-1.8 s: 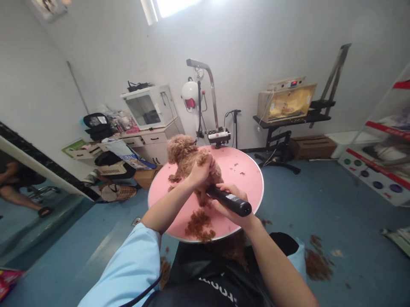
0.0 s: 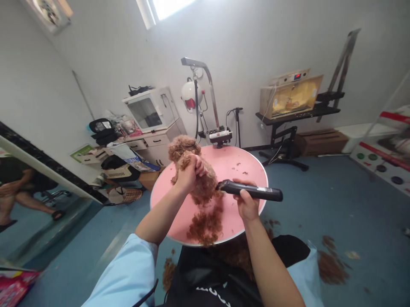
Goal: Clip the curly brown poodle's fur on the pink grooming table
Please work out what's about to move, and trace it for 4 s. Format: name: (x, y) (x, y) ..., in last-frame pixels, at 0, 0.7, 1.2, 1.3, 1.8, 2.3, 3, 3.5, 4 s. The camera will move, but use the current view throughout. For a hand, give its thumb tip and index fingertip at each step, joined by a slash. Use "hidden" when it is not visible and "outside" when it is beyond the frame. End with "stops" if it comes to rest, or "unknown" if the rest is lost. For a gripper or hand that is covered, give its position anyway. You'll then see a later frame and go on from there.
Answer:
black and white electric hair clipper: (250, 190) (242, 187) (224, 210) (231, 222) (207, 244) (214, 239) (231, 209) (246, 219) (240, 156)
curly brown poodle: (195, 171) (198, 172) (198, 172) (198, 173) (200, 179) (201, 177) (198, 178) (198, 182) (194, 179)
left hand: (194, 148)/(196, 168) (193, 144)/(196, 164) (197, 145)/(200, 164) (198, 145)/(200, 165) (195, 146)/(199, 166) (198, 144)/(201, 163) (179, 153)/(183, 176) (193, 206)/(201, 212) (181, 189)/(179, 181)
right hand: (233, 191)/(235, 185) (229, 188)/(230, 183) (215, 209)/(221, 200) (216, 215)/(223, 207) (198, 231)/(202, 221) (201, 229)/(207, 217) (221, 205)/(226, 199) (237, 214)/(240, 212) (233, 154)/(234, 159)

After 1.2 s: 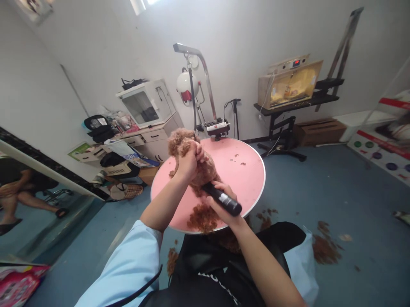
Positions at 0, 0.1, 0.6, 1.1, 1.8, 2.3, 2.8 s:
black and white electric hair clipper: (222, 199) (229, 210) (206, 231) (213, 226) (229, 198) (244, 208) (238, 147)
curly brown poodle: (195, 162) (196, 164) (198, 169) (199, 167) (195, 168) (196, 172) (192, 171)
left hand: (194, 135)/(197, 155) (194, 136)/(198, 155) (192, 136)/(196, 156) (195, 134)/(198, 154) (176, 143)/(181, 166) (191, 194)/(199, 201) (180, 181)/(178, 174)
right hand: (214, 198)/(219, 190) (214, 204)/(221, 196) (197, 220)/(201, 210) (200, 217)/(206, 206) (219, 195)/(224, 189) (235, 203)/(238, 201) (231, 145)/(232, 150)

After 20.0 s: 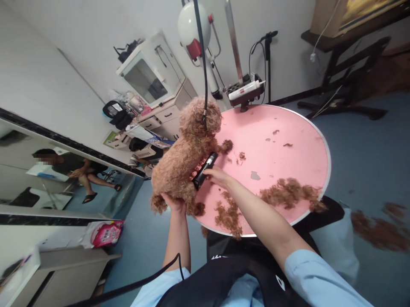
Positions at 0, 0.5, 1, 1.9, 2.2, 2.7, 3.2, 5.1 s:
black and white electric hair clipper: (205, 170) (214, 162) (221, 156) (207, 167) (210, 165) (202, 170) (199, 178) (226, 169)
curly brown poodle: (183, 160) (184, 159) (183, 159) (181, 160) (180, 160) (180, 159) (179, 158) (172, 170)
left hand: (161, 191)/(169, 176) (175, 192)/(183, 187) (179, 181)/(179, 178) (161, 185)/(167, 176) (159, 184)/(165, 174) (155, 185)/(164, 173) (153, 184)/(160, 169) (181, 200)/(182, 203)
right hand: (203, 171)/(204, 167) (208, 163)/(210, 164) (215, 158)/(215, 160) (202, 169)/(201, 166) (204, 166)/(203, 165) (198, 170)/(199, 171) (193, 181)/(197, 181) (216, 169)/(219, 170)

